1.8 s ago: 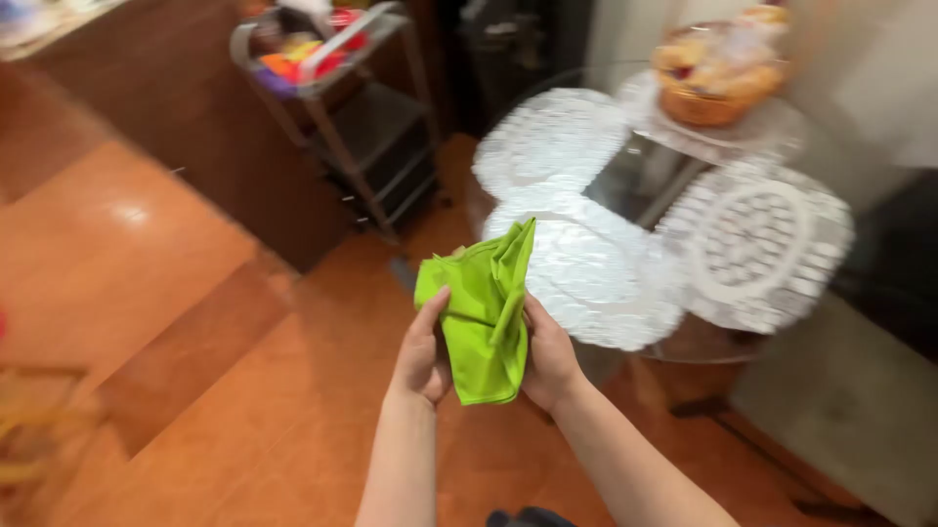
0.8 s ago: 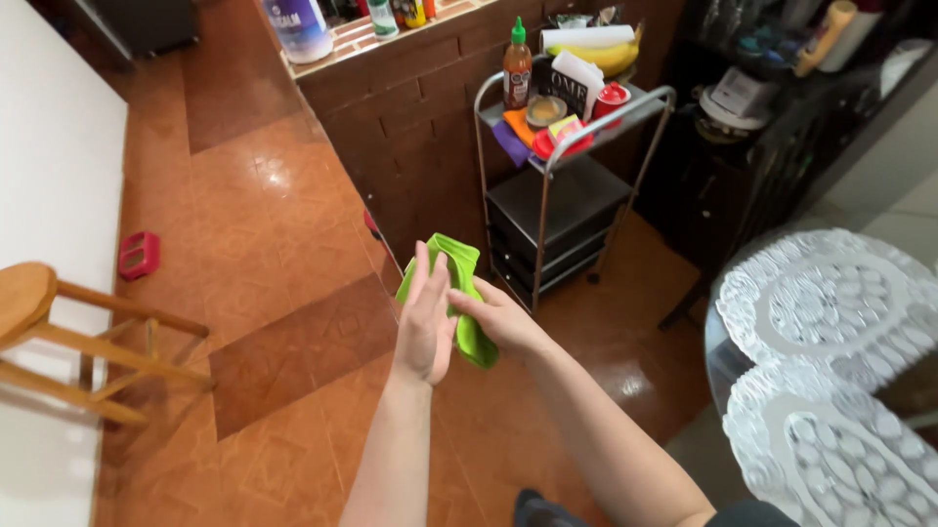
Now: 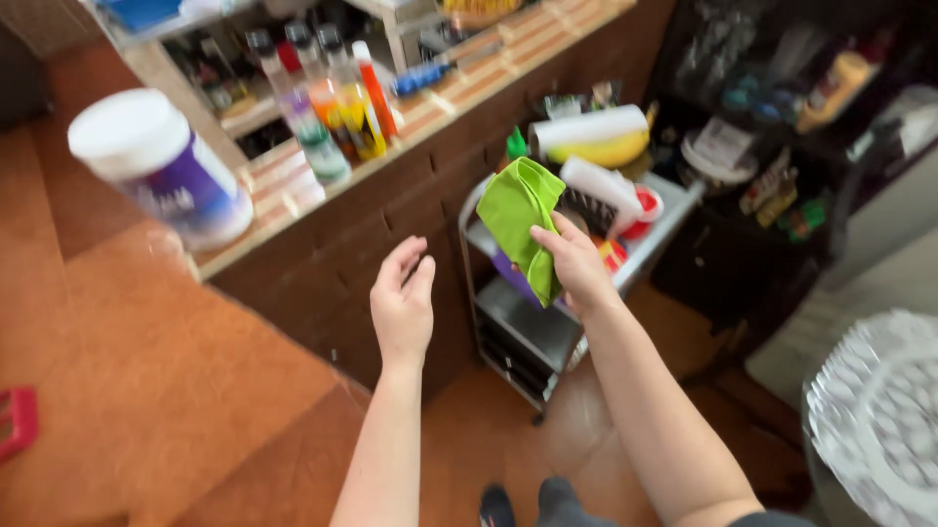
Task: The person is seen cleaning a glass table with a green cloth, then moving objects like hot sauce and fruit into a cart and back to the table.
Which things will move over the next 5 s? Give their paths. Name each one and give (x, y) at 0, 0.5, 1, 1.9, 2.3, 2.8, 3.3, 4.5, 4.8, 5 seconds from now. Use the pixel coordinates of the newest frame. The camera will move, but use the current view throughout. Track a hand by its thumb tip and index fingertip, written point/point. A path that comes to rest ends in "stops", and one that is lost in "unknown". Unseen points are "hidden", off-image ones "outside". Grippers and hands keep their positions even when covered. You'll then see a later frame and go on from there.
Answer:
green cloth: (522, 220) (449, 33) (472, 89) (472, 89) (472, 89) (472, 89) (472, 89) hidden hidden hidden
purple-label sauce bottle: (290, 100) (290, 100) (290, 100) (294, 92) (291, 69) (401, 88) (702, 332) hidden hidden hidden
orange-label sauce bottle: (322, 91) (322, 91) (322, 91) (322, 91) (312, 47) (433, 67) (749, 339) hidden hidden hidden
yellow-label sauce bottle: (355, 110) (355, 110) (355, 110) (354, 102) (371, 91) (533, 141) (777, 401) hidden hidden hidden
small red sauce bottle with white cap: (375, 92) (375, 92) (375, 92) (375, 92) (456, 84) (581, 72) (863, 405) hidden hidden hidden
left hand: (428, 259)/(419, 238) (323, 142)/(311, 126) (313, 130)/(248, 104) (321, 75)/(302, 50) (323, 44)/(311, 20) (440, 68)/(435, 40) (761, 339)/(772, 315) unknown
right hand: (535, 225)/(523, 207) (443, 54)/(456, 13) (383, 87)/(383, 45) (320, 69)/(332, 27) (343, 61)/(343, 44) (523, 99)/(529, 75) (795, 373)/(824, 359) unknown

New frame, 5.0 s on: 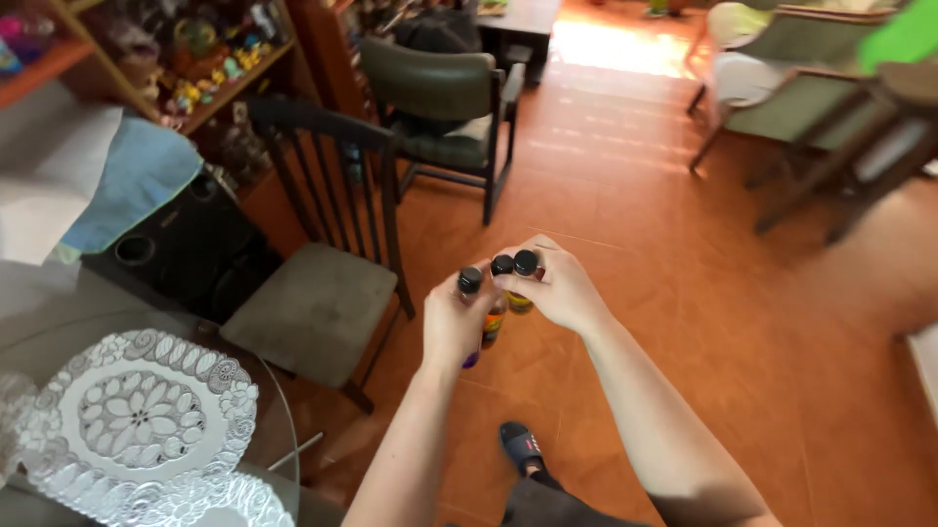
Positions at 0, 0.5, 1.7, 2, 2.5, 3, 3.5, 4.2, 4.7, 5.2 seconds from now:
purple-label sauce bottle: (469, 315) (319, 254) (54, 315) (55, 308) (31, 333) (31, 333) (31, 333) (31, 333) (31, 333) hidden
orange-label sauce bottle: (495, 300) (383, 229) (51, 279) (48, 283) (31, 287) (31, 287) (31, 287) (31, 287) hidden hidden
yellow-label sauce bottle: (522, 285) (404, 212) (85, 280) (89, 285) (104, 317) (132, 340) (141, 340) (69, 361) stops
small red sauce bottle with white cap: hidden hidden hidden hidden hidden (124, 290) (102, 296) (12, 313) (12, 313) hidden
left hand: (497, 287)/(492, 269) (336, 265)/(328, 255) (84, 328)/(64, 331) (91, 324)/(69, 325) (101, 342)/(69, 361) (157, 337)/(112, 366) (168, 340)/(109, 369) (82, 393)/(32, 441) outside outside
right hand: (498, 284)/(497, 269) (385, 225)/(385, 213) (74, 294)/(62, 286) (78, 301)/(64, 291) (86, 328)/(92, 316) (141, 304)/(128, 299) (126, 316)/(112, 305) (84, 359)/(67, 360) outside outside

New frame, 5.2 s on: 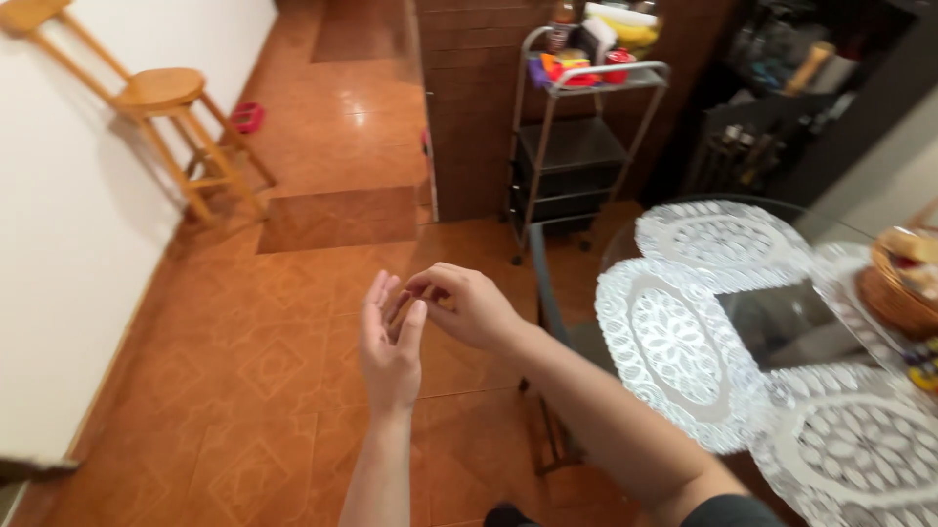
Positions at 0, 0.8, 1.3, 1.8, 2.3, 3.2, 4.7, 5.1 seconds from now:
black napkin holder with white napkins: (592, 40) (592, 40) (592, 40) (592, 40) (598, 43) (598, 66) (731, 130) (805, 284)
left hand: (415, 305)/(382, 272) (386, 125)/(361, 109) (414, 81)/(412, 78) (489, 62)/(493, 56) (566, 49)/(570, 43) (590, 70)/(584, 53) (706, 73)/(723, 51) (765, 230)/(792, 211)
right hand: (420, 298)/(414, 281) (389, 168)/(385, 152) (420, 104)/(423, 96) (503, 70)/(509, 64) (603, 40)/(609, 32) (599, 46)/(603, 44) (726, 113)/(750, 107) (801, 270)/(831, 272)

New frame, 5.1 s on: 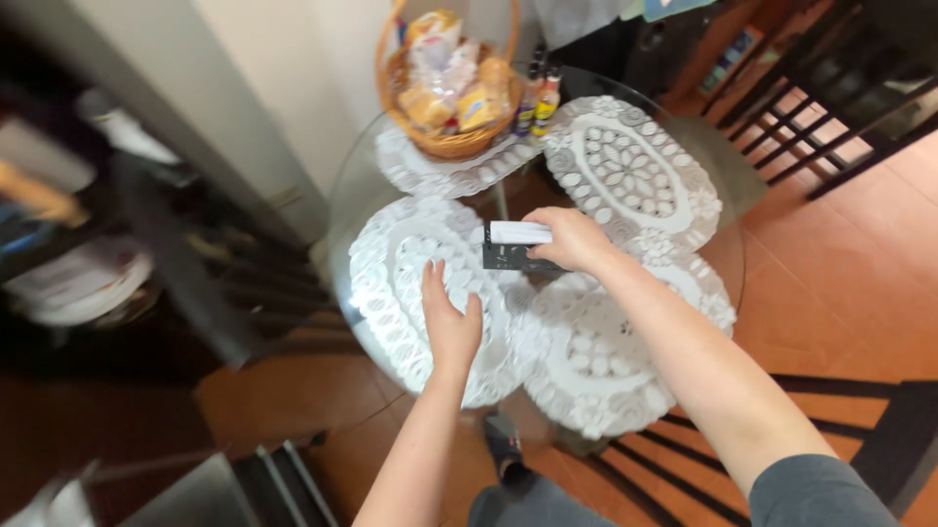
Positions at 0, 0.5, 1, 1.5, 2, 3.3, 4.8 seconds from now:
black napkin holder with white napkins: (519, 244) (563, 230) (562, 188) stops
white lace placemat: (432, 297) (432, 297) (445, 290) (441, 280) (444, 277) (435, 264) (435, 264)
left hand: (469, 293)/(435, 261) (533, 300)/(500, 262) (487, 295)/(453, 266) (390, 286)/(352, 283) (385, 281)/(370, 286) (535, 308)/(510, 262) (548, 233)/(505, 198)
right hand: (532, 256)/(525, 225) (585, 230)/(566, 215) (546, 232)/(525, 205) (481, 250)/(484, 218) (479, 224)/(488, 215) (559, 259)/(590, 230) (609, 171)/(610, 163)

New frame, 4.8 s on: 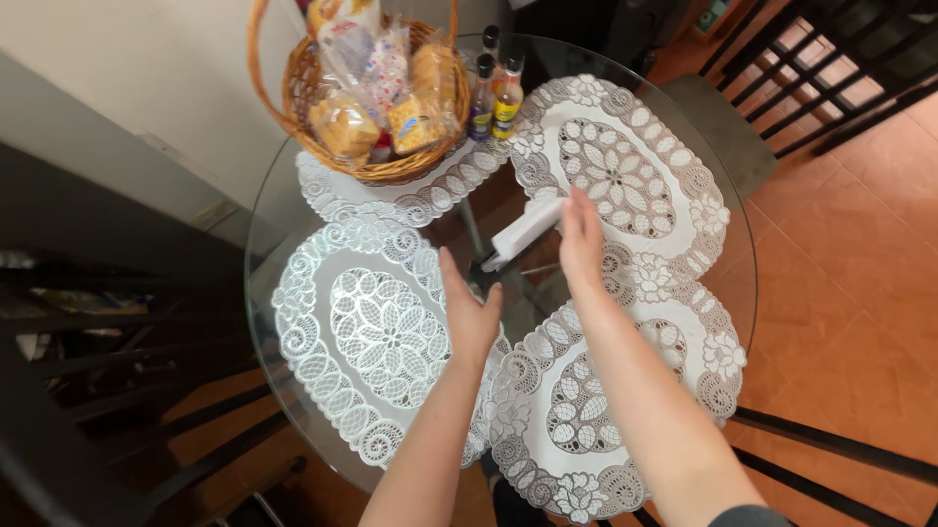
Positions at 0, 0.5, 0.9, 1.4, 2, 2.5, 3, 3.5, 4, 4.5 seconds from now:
round woven coaster: hidden hidden outside outside outside outside outside (327, 294) (384, 200) (401, 211)
round woven coaster: hidden hidden hidden hidden hidden hidden hidden (269, 382) (285, 307) (299, 311)
left hand: (496, 286)/(441, 249) (276, 425)/(175, 402) outside outside outside outside outside (245, 350)/(282, 324) (254, 298)/(303, 279) (270, 292)/(332, 276)
right hand: (565, 202)/(569, 187) (309, 360)/(299, 349) outside outside outside outside outside (324, 330)/(344, 245) (381, 227)/(397, 176) (319, 317)/(324, 256)

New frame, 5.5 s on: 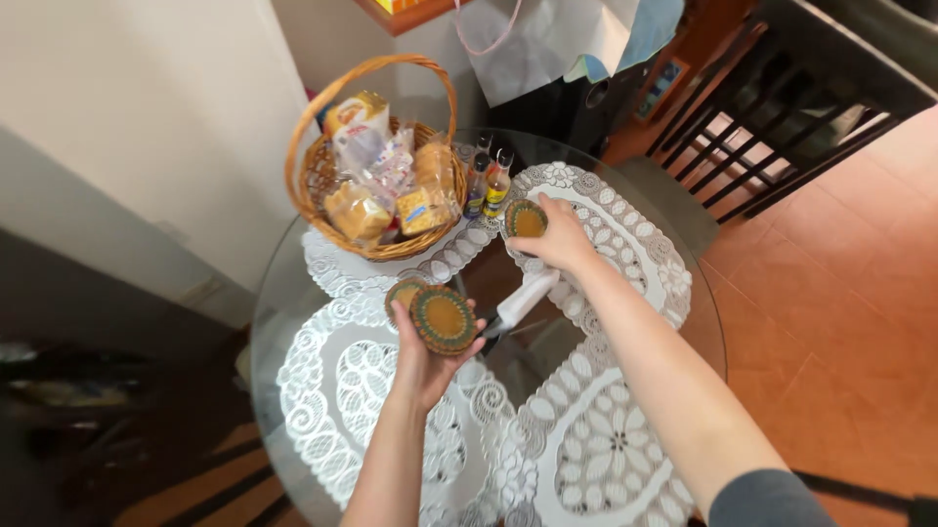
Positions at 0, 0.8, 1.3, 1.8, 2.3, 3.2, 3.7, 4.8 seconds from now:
black napkin holder with white napkins: (519, 306) (519, 306) (519, 306) (519, 306) (519, 306) (519, 306) (519, 306) (536, 272)
round woven coaster: (443, 319) (437, 319) (460, 345) (514, 373) (521, 397) (543, 403) stops
round woven coaster: hidden hidden hidden (467, 411) (472, 430) (627, 334) (618, 304) (628, 313)
left hand: (394, 302)/(455, 293) (399, 300)/(442, 287) (418, 334)/(464, 320) (427, 385)/(464, 372) (428, 405)/(476, 401) (550, 356)/(535, 346) (530, 333)/(495, 301) (521, 312)/(502, 288)
right hand: (510, 245)/(540, 191) (504, 242)/(523, 207) (463, 390)/(453, 293) (504, 414)/(514, 334) (514, 434)/(523, 369) (604, 362)/(636, 307) (594, 326)/(621, 282) (551, 251)/(552, 243)

